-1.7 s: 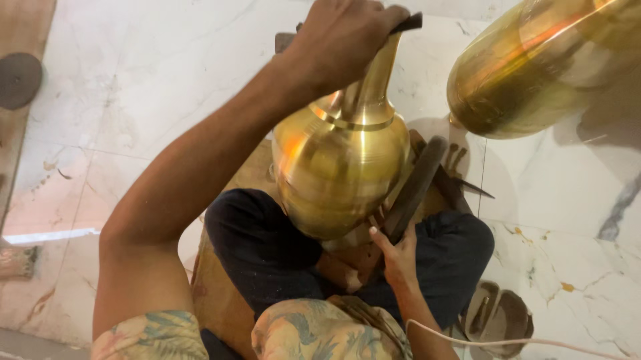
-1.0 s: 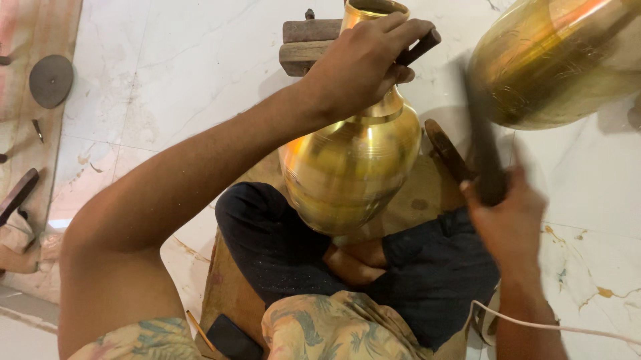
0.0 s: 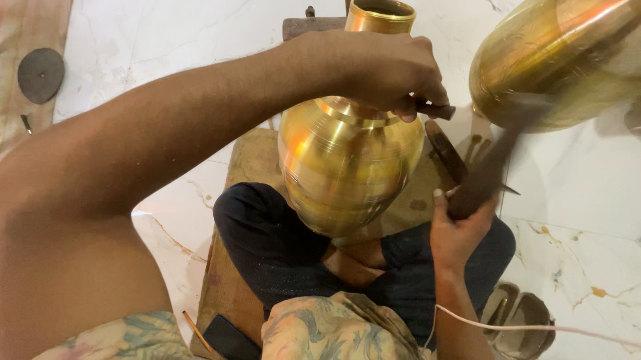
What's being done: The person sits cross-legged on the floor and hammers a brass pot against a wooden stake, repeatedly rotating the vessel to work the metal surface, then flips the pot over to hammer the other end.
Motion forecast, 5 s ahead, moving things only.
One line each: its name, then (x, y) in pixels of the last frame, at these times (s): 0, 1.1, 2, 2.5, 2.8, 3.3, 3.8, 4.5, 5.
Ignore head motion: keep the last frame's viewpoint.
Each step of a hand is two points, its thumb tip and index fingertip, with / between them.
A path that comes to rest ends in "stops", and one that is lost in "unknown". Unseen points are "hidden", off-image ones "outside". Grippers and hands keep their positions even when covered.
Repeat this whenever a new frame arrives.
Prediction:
small metal chisel: (426, 108) (419, 68) (391, 21) (426, 70) (420, 72) (404, 61) (336, 21) (347, 33) (413, 60)
flat wooden mallet stick: (488, 170) (501, 133) (526, 44) (530, 159) (508, 163) (534, 153) (551, 9) (617, 2) (535, 102)
left hand: (414, 120)/(443, 114) (409, 85)/(440, 52) (404, 51)/(407, 6) (410, 88)/(458, 56) (403, 88)/(438, 63) (393, 75)/(426, 48) (358, 39)/(344, 5) (370, 49)/(352, 15) (406, 72)/(425, 52)
right hand: (436, 194)/(482, 175) (479, 163)/(512, 118) (552, 108)/(585, 24) (490, 147)/(590, 132) (463, 172)/(516, 146) (479, 159)/(522, 142) (549, 77)/(577, 59) (552, 90)/(582, 51) (489, 162)/(558, 106)

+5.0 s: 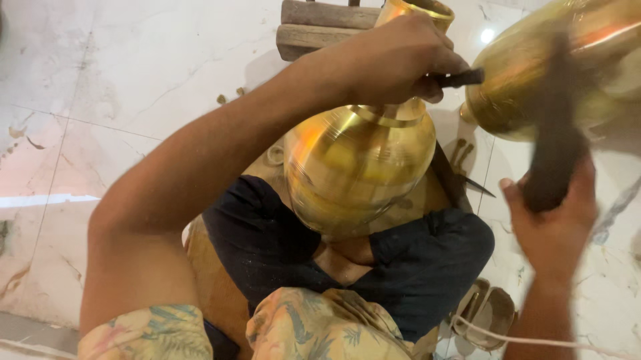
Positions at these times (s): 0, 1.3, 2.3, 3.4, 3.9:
small metal chisel: (449, 80) (228, 165) (316, 44) (451, 52) (450, 70)
flat wooden mallet stick: (554, 130) (416, 221) (429, 256) (590, 201) (598, 141)
left hand: (440, 91)/(461, 75) (230, 168)/(225, 154) (326, 17)/(329, 20) (442, 75)/(475, 27) (441, 88)/(478, 53)
right hand: (505, 179)/(573, 136) (418, 253)/(419, 229) (347, 228)/(409, 192) (491, 206)/(568, 183) (505, 160)/(574, 123)

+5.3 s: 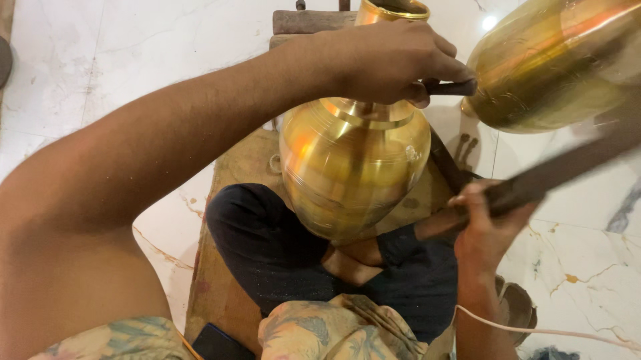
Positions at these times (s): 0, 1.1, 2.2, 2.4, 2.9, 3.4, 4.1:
small metal chisel: (441, 88) (412, 49) (437, 87) (436, 92) (393, 42) (354, 44) (422, 60)
flat wooden mallet stick: (536, 182) (600, 77) (539, 174) (541, 172) (614, 50) (611, 88) (607, 142)
left hand: (425, 104)/(474, 77) (411, 74)/(423, 34) (420, 103)/(468, 85) (416, 107)/(466, 84) (404, 68)/(409, 18) (381, 61)/(362, 32) (414, 79)/(435, 46)
right hand: (464, 186)/(527, 168) (536, 122)/(585, 62) (481, 181)/(568, 165) (473, 175)/(547, 155) (577, 117)/(594, 106) (571, 81)/(583, 65) (553, 144)/(589, 111)

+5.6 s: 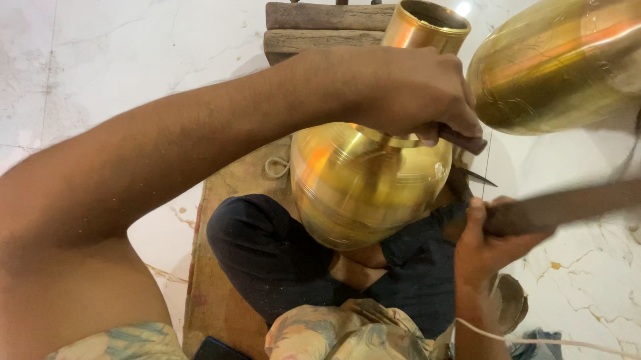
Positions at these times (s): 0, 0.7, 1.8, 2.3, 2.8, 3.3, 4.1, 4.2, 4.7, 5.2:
small metal chisel: (453, 137) (462, 93) (336, 9) (301, 70) (267, 56) (458, 89) (460, 102) (462, 101) (456, 90) (383, 71)
flat wooden mallet stick: (561, 208) (573, 207) (625, 93) (437, 209) (463, 194) (497, 163) (533, 153) (540, 159) (537, 162) (541, 142)
left hand: (438, 141)/(474, 142) (446, 111)/(492, 86) (359, 41)/(355, 5) (291, 49)/(301, 45) (294, 68)/(277, 45) (443, 109)/(483, 81) (442, 117)/(487, 96) (444, 117)/(492, 93) (435, 104)/(471, 83) (414, 81)/(399, 62)
right hand: (473, 202)/(535, 203) (486, 212)/(575, 212) (538, 174)/(627, 132) (391, 244)/(430, 209) (423, 214)/(443, 190) (441, 202)/(486, 181) (473, 199)/(544, 175) (477, 201)/(549, 176) (501, 187)/(560, 154) (530, 125)/(550, 99)

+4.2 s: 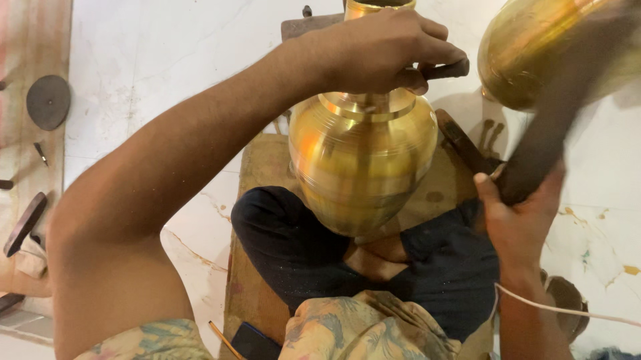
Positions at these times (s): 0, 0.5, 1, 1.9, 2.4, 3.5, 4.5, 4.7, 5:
small metal chisel: (437, 72) (424, 61) (347, 52) (383, 50) (435, 88) (431, 99) (431, 70) (426, 57) (389, 29)
flat wooden mallet stick: (546, 125) (537, 127) (546, 107) (560, 75) (523, 165) (497, 143) (577, 157) (581, 126) (620, 33)
left hand: (424, 90)/(465, 59) (409, 78)/(436, 51) (377, 57)/(360, 42) (401, 59)/(390, 39) (411, 101)/(429, 84) (416, 109)/(443, 99) (418, 88)/(457, 58) (415, 82)/(447, 46) (397, 52)/(398, 5)
right hand: (482, 177)/(557, 143) (504, 160)/(557, 114) (544, 94)/(563, 62) (548, 107)/(555, 90) (467, 185)/(522, 160) (470, 181)/(508, 151) (515, 165)/(612, 138) (534, 154)/(571, 137) (570, 72)/(566, 12)

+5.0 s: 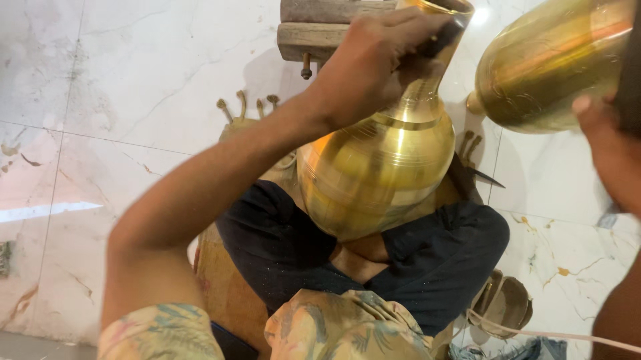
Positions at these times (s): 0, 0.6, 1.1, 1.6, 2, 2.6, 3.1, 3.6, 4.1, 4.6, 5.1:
short-necked brass vase: (379, 148) (379, 148) (379, 148) (371, 136) (371, 142) stops
small metal chisel: (435, 42) (335, 42) (274, 42) (278, 60) (325, 21) (461, 81) (456, 83) (456, 79) (407, 46) (393, 53) (415, 54)
flat wooden mallet stick: (630, 85) (460, 171) (457, 205) (431, 195) (453, 197) (523, 156) (511, 147) (534, 138) (547, 43) (583, 50) (587, 78)
left hand: (437, 66)/(452, 19) (297, 281)/(287, 239) (279, 27)/(272, 1) (275, 45)/(281, 31) (353, 50)/outside (444, 99)/(481, 76) (441, 102)/(481, 78) (442, 96)/(475, 76) (424, 67)/(422, 34) (417, 69)/(401, 46) (426, 71)/(432, 38)
right hand: (578, 111)/(589, 56) (436, 205)/(474, 170) (418, 214)/(451, 187) (403, 203)/(421, 178) (423, 189)/(433, 181) (456, 181)/(524, 157) (465, 177)/(521, 147) (470, 175)/(541, 140) (597, 98)/(613, 3) (580, 96)/(624, 28) (579, 125)/(628, 55)

